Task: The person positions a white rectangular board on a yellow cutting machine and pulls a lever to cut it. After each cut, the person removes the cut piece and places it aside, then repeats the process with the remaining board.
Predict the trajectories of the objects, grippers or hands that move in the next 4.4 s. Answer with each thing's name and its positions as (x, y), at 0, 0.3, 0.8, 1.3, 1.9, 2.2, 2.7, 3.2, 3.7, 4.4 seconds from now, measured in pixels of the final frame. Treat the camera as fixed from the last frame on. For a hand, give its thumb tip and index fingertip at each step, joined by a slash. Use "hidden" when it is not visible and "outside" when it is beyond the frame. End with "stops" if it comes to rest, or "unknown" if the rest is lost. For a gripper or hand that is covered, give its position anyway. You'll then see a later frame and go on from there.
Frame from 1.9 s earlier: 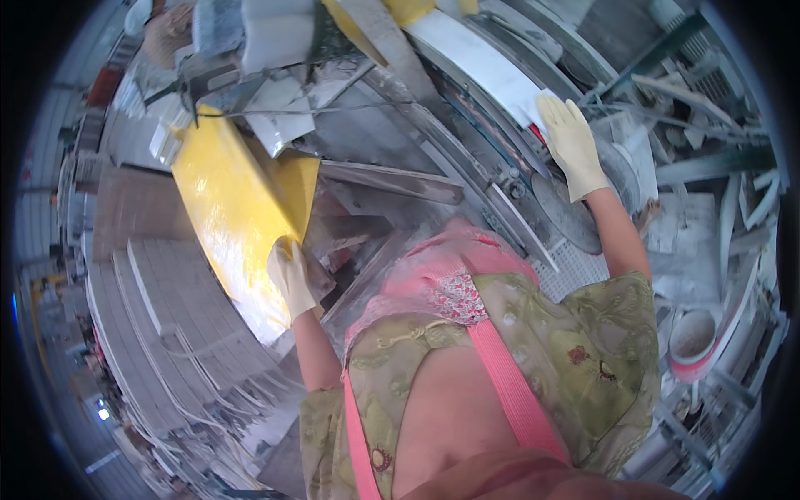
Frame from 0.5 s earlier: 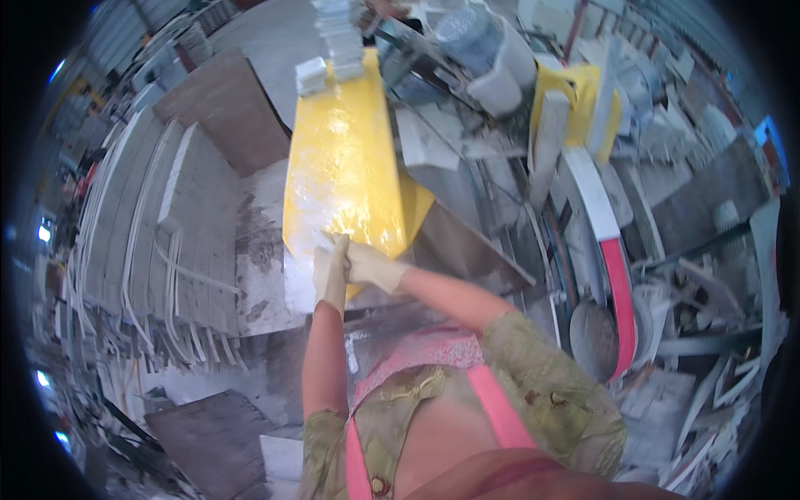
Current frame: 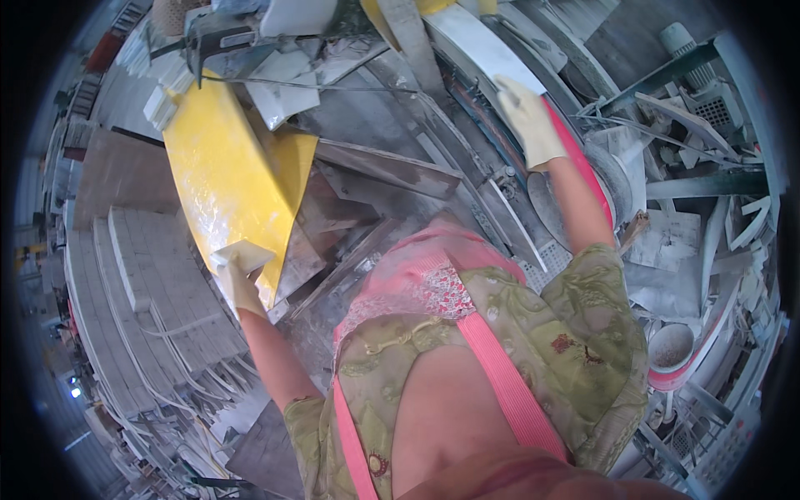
white marble tile: (520, 82) (516, 80) (496, 60) (490, 53) (248, 208) hidden hidden hidden hidden hidden
left hand: (232, 250)/(232, 247) (232, 243)/(229, 248) (232, 255)/(221, 256) (239, 249)/(235, 253) (226, 240)/(243, 243) (228, 239)/(245, 245) (245, 235)/(233, 251) (241, 237)/(228, 251) (237, 240)/(227, 250) (236, 241)/(226, 249)
right hand: (497, 95)/(496, 78) (514, 103)/(505, 72) (499, 82)/(487, 55) (492, 69)/(487, 48) (248, 198)/(251, 193) (241, 264)/(237, 242) (368, 156)/(364, 151) (482, 122)/(490, 122) (479, 122)/(484, 122) (473, 130)/(485, 133)

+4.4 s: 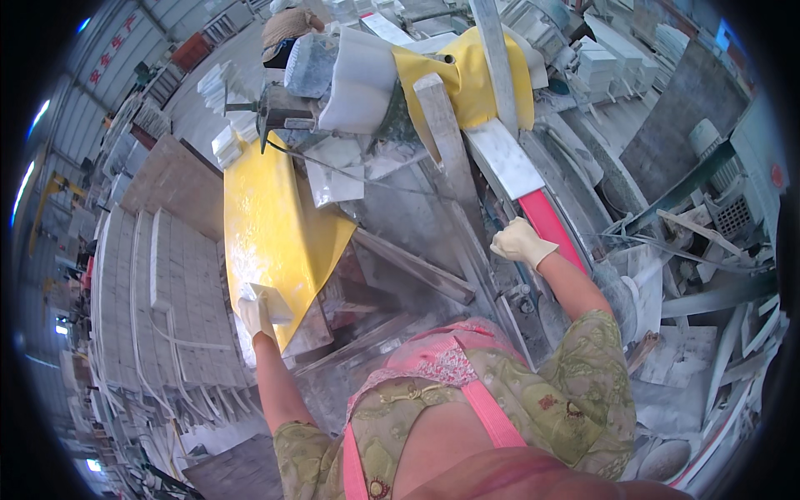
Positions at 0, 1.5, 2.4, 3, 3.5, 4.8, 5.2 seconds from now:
right hand: (495, 245)/(507, 250) (491, 243)/(504, 245) (496, 244)/(509, 243) (502, 238)/(517, 236) (494, 247)/(510, 246) stops

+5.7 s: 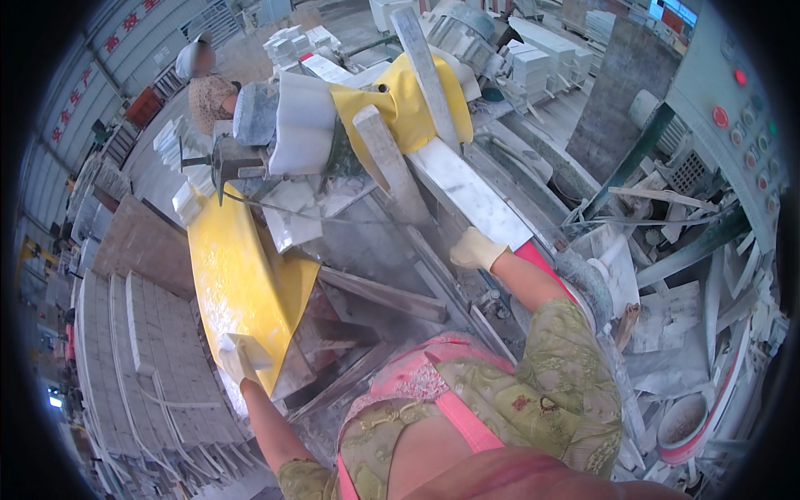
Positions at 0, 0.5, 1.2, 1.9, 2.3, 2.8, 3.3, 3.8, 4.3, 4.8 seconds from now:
white marble tile: (510, 231) (511, 240) (506, 221) (473, 204) (264, 311) hidden hidden hidden hidden hidden
white marble tile: hidden hidden hidden (430, 208) (430, 208) (430, 208) (466, 184) (480, 201) (497, 226) (494, 220)
right hand: (460, 258)/(466, 258) (515, 252)/(505, 219) (505, 239)/(501, 215) (478, 214)/(484, 207) (264, 311)/(267, 316) (280, 347)/(270, 327) (433, 177)/(438, 161) (453, 209)/(459, 184) (524, 267)/(510, 239) (511, 248)/(503, 226)

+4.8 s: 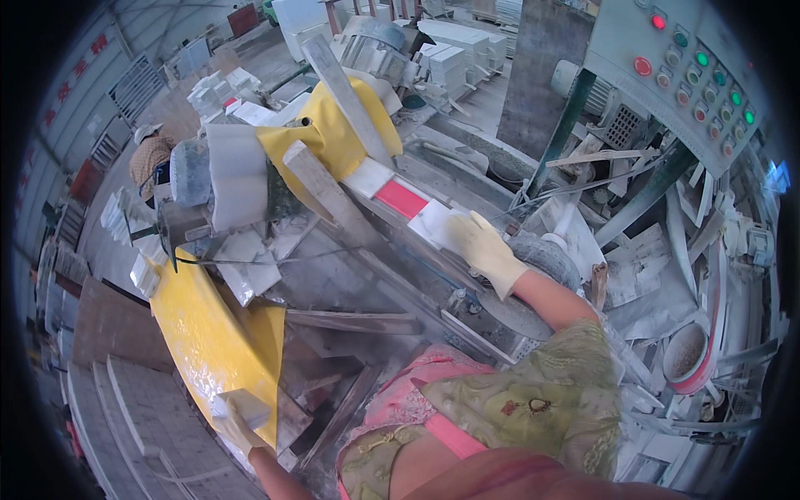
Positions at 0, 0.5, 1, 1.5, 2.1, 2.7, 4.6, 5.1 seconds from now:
white marble tile: (438, 225) (432, 222) (275, 328) hidden hidden hidden hidden hidden
white marble tile: (369, 179) (369, 179) (369, 179) (369, 179) (381, 184) (404, 201) hidden hidden
left hand: (228, 400)/(219, 405) (228, 401)/(222, 403) (229, 399)/(222, 399) (230, 390)/(226, 392) (234, 397)/(213, 405) (237, 401)/(215, 406) (231, 392)/(215, 402) (256, 395)/(217, 392)
right hand: (464, 246)/(450, 227) (438, 230)/(426, 209) (315, 278)/(319, 280) (267, 423)/(241, 384) (356, 207)/(358, 196) (388, 214)/(388, 190) (265, 423)/(248, 379) (259, 433)/(255, 399)

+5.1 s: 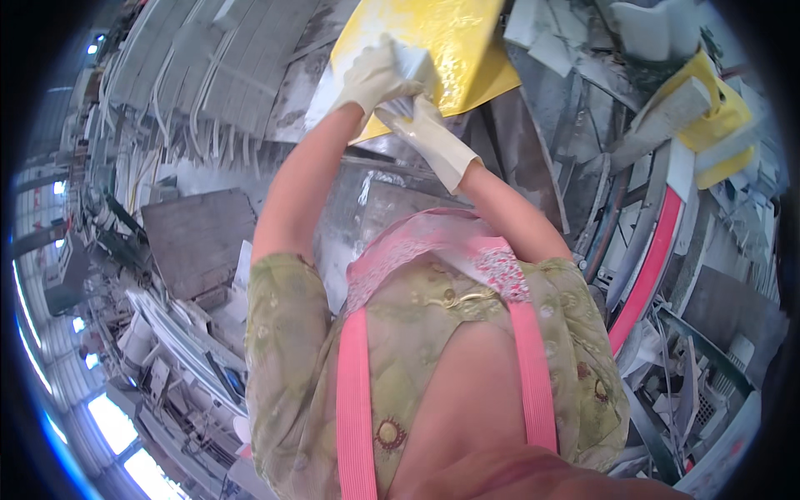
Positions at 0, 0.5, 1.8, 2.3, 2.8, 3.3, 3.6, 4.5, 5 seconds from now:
stack of white marble tiles: (406, 72) (399, 78) (408, 72) (389, 67) (357, 62) outside outside outside outside
left hand: (418, 89)/(384, 42) (380, 66)/(355, 60) (416, 104)/(379, 70) (390, 64)/(400, 60) (350, 58)/(375, 59) outside outside outside outside
right hand: (370, 110)/(402, 86) (473, 35)/(453, 35) (408, 50)/(397, 48) (462, 99)/(471, 89) (440, 83)/(449, 74) (405, 11)/outside (401, 10)/outside stops

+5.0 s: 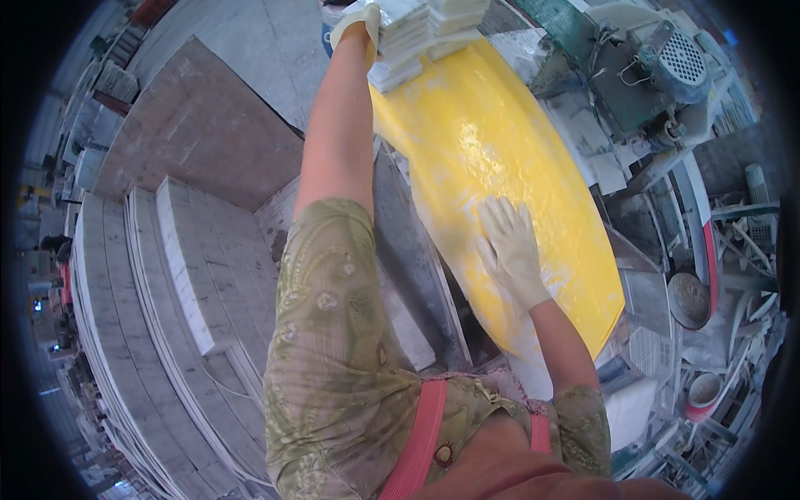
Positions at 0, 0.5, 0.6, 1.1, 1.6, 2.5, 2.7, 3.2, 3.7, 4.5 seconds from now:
stack of white marble tiles: (400, 20) (381, 28) stops
white marble tile: hidden hidden hidden hidden (716, 241) (716, 241) (716, 241) (717, 237) (721, 241) (552, 451)
left hand: (369, 5)/(377, 15) (360, 149)/(366, 154) (387, 243)/(395, 247) (375, 361)/(381, 361) (552, 349)/(552, 349) (569, 319)/(565, 314) (577, 312)/(572, 304) (652, 265)/(647, 260) (668, 269)/(662, 262) (521, 456)/(513, 438)
right hand: (483, 240)/(484, 206) (483, 235)/(484, 203) (484, 232)/(484, 203) (488, 238)/(486, 209) (650, 320)/(651, 307) (678, 294)/(679, 285) (678, 262)/(680, 252) (696, 251)/(703, 228) (701, 229)/(701, 224) (584, 419)/(556, 412)

